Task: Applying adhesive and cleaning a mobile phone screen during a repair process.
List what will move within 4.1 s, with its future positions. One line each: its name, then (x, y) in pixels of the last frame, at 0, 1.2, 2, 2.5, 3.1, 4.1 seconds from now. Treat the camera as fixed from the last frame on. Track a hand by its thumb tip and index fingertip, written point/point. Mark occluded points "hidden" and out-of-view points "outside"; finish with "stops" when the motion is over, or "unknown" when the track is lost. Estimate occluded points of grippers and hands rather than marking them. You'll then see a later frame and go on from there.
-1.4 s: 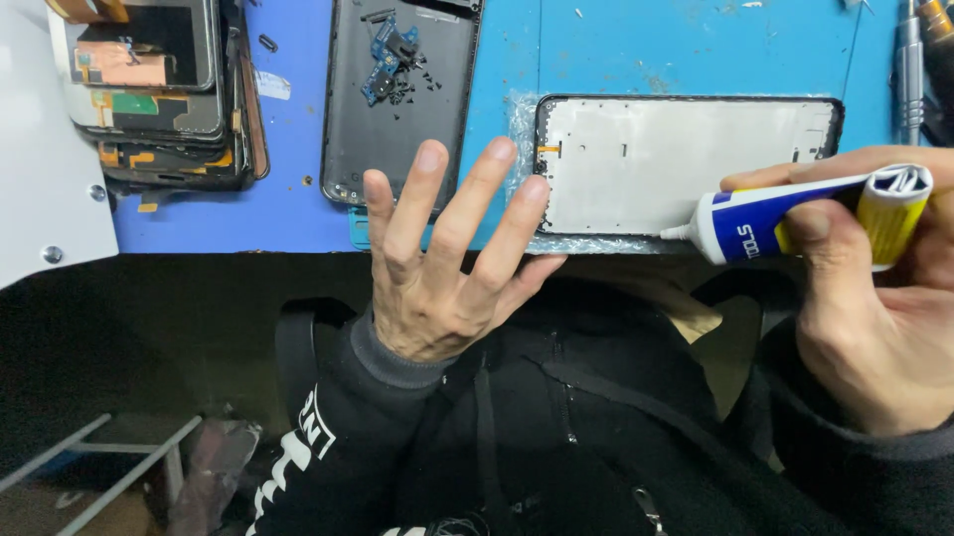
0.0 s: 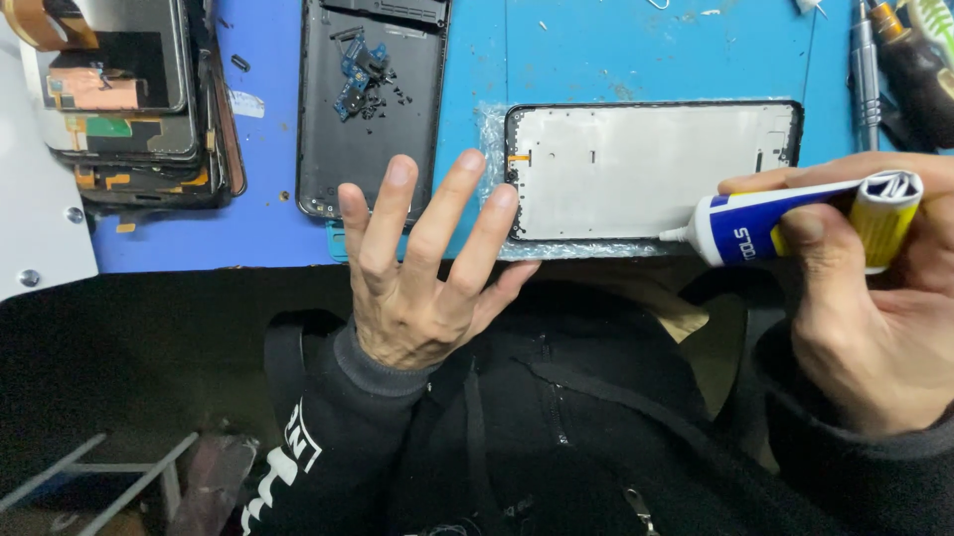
blue, white and yellow adhesive tube: (787, 222) (808, 227) (830, 230) (836, 234) (837, 238) (843, 239)
right hand: (805, 186)/(783, 194) (832, 194)/(819, 192) (843, 194)/(811, 194) (853, 195)/(801, 198) (857, 235)/(793, 225) (858, 221)/(799, 217)

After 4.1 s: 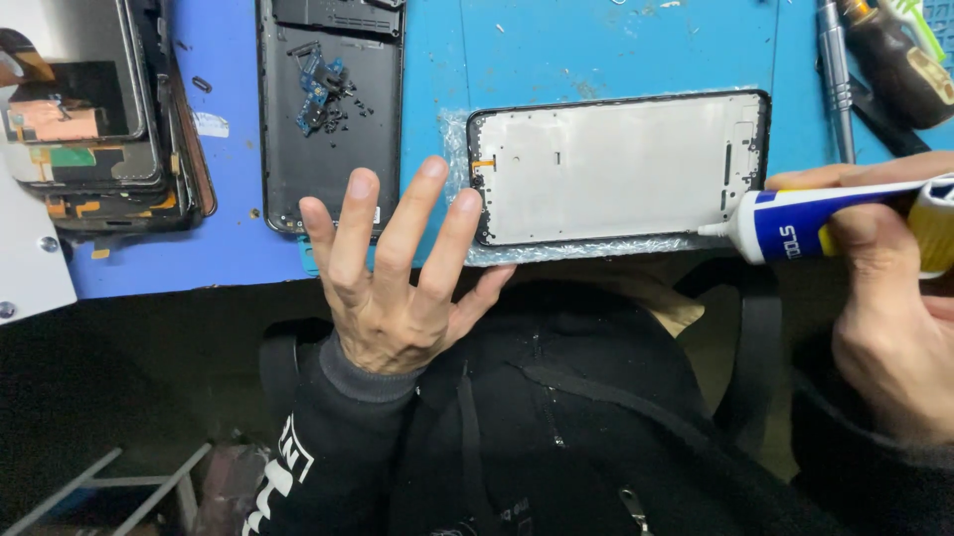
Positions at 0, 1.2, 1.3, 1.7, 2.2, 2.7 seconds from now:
blue, white and yellow adhesive tube: (832, 220) (847, 225) (848, 225) (851, 226) (864, 222) (867, 225)
right hand: (846, 201)/(787, 199) (870, 202)/(805, 189) (869, 200)/(810, 188) (876, 195)/(813, 190) (876, 196)/(818, 190) (911, 192)/(836, 190)

